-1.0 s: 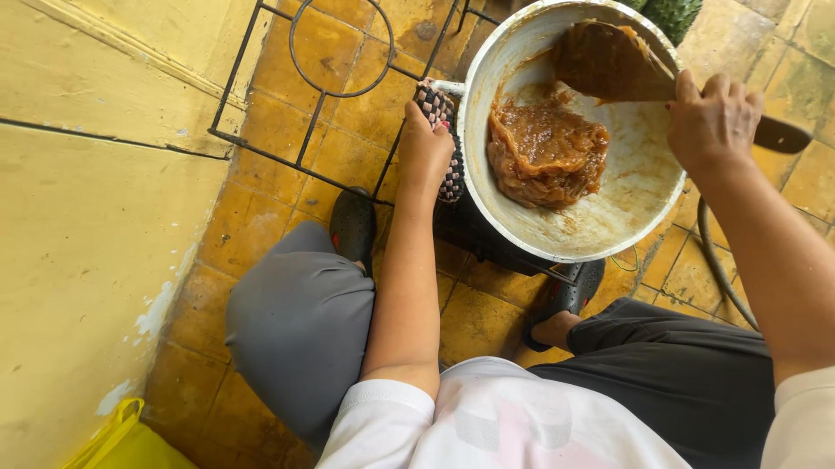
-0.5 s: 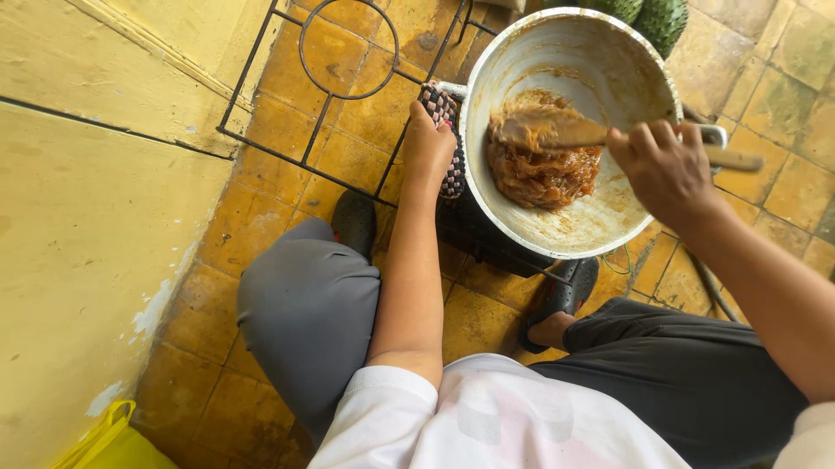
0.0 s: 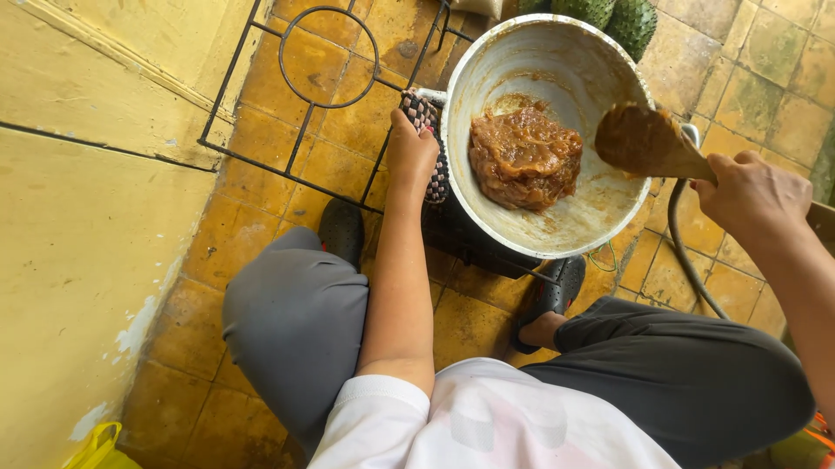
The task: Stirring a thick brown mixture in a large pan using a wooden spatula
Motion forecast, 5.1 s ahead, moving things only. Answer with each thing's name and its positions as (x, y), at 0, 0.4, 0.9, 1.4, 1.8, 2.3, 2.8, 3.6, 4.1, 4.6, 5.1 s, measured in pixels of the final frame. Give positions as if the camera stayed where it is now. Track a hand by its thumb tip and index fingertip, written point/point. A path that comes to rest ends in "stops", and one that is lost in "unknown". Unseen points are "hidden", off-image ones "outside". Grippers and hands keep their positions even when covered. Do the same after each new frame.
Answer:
wooden spatula: (691, 160) (607, 106) (625, 182) (669, 201) (674, 174) (592, 200) (537, 158) (668, 156) (626, 203) (586, 219) (510, 168)
lump of thick brown paste: (524, 156) (523, 155) (517, 168) (522, 164) (522, 164) (516, 153) (530, 97) (540, 119) stops
left hand: (421, 128)/(396, 111) (423, 127)/(394, 110) (418, 125)/(409, 120) (421, 127)/(401, 108) (420, 126)/(399, 110) (430, 123)/(418, 117) stops
right hand: (688, 177)/(712, 175) (625, 116)/(619, 114) (670, 195)/(644, 180) (678, 211)/(675, 191) (676, 182)/(687, 174) (598, 212)/(600, 210) (546, 154)/(521, 168) (674, 177)/(623, 189) (647, 217)/(648, 219) (607, 234)/(609, 222) (506, 181)/(508, 197)

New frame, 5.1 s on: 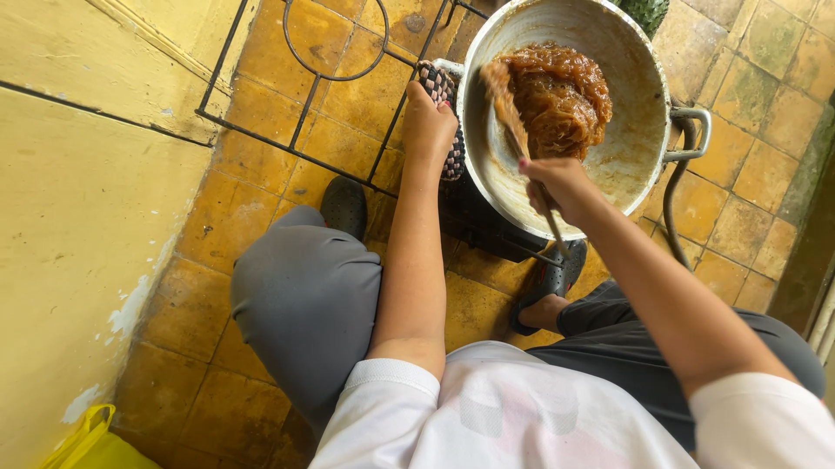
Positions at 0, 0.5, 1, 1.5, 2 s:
wooden spatula: (524, 154) (584, 167) (592, 193) (711, 153) (581, 183)
left hand: (441, 102)/(427, 96) (440, 101)/(428, 97) (439, 102)/(427, 91) (435, 106)/(405, 83) (443, 114)/(413, 90)
right hand: (521, 167)/(522, 183) (593, 158)/(559, 170) (603, 202)/(585, 217) (714, 163)/(725, 176) (580, 193)/(583, 196)

